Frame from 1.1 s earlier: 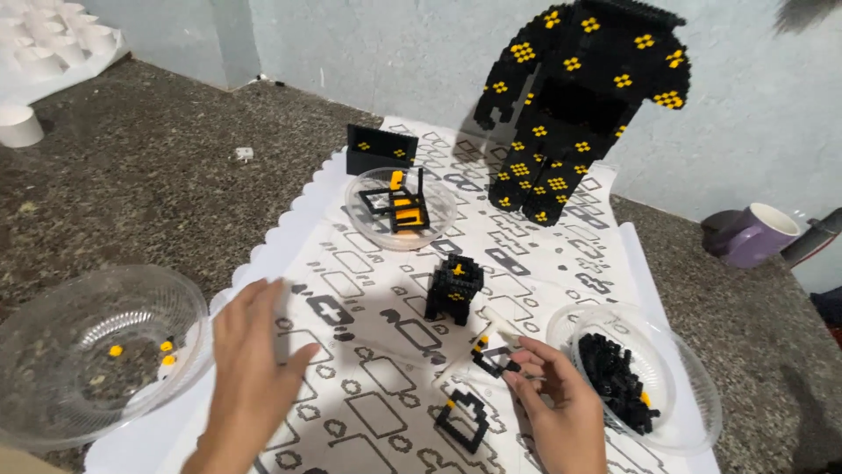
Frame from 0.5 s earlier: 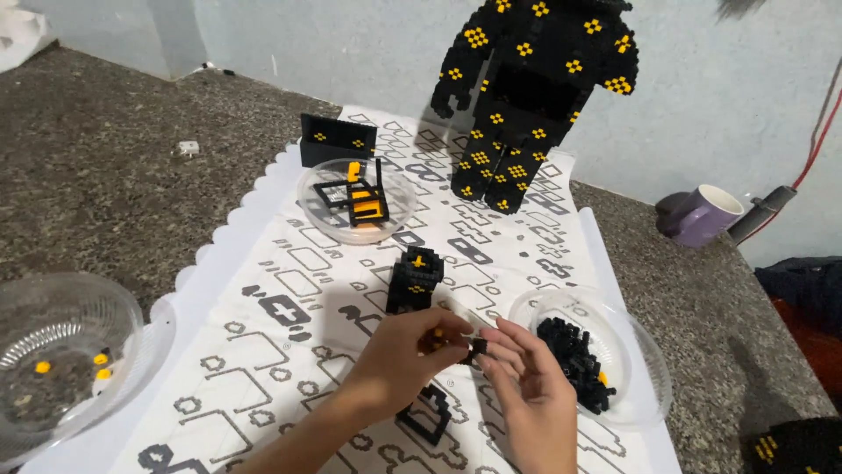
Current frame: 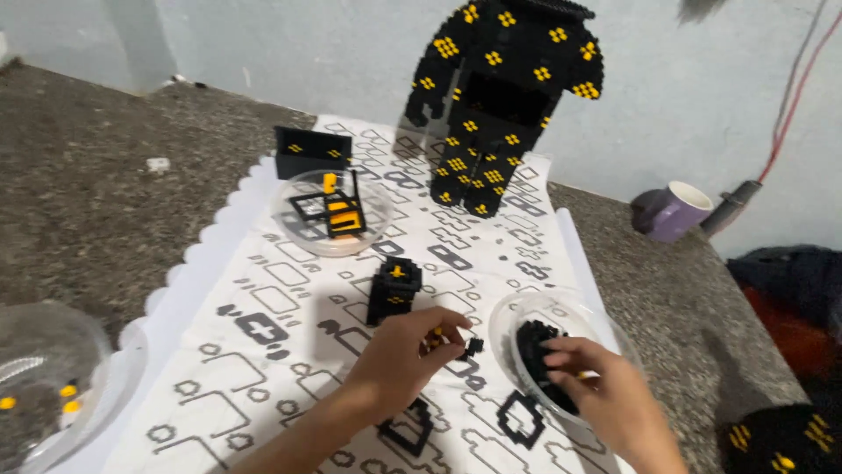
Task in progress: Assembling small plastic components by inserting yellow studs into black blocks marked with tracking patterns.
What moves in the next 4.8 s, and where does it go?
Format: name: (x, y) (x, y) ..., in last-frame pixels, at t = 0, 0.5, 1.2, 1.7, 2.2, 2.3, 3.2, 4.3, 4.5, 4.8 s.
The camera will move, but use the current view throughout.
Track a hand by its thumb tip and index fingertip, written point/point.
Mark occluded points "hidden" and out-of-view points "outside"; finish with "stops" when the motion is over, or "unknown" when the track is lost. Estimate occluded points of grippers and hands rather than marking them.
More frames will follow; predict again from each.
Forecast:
small black and yellow block frame: (449, 344) (435, 324) (441, 329) (443, 329) (445, 334) (446, 334) (454, 342) (438, 341) (437, 339) (434, 335)
tiny black block: hidden hidden hidden hidden hidden hidden (483, 335) (466, 341) stops
left hand: (459, 347)/(468, 328) (443, 328)/(451, 313) (447, 332)/(454, 313) (448, 333)/(455, 316) (451, 335)/(457, 318) (451, 336)/(458, 318) (468, 346)/(477, 338) (451, 338)/(459, 338) (452, 336)/(455, 332) (453, 331)/(451, 329)
right hand: (554, 376)/(546, 349) (550, 377)/(540, 358) (549, 400)/(537, 364) (558, 380)/(544, 346) (547, 381)/(539, 357) (548, 377)/(541, 355) (487, 346)/(476, 326) (474, 343)/(479, 310) (473, 343)/(478, 314) (462, 353)/(474, 313)

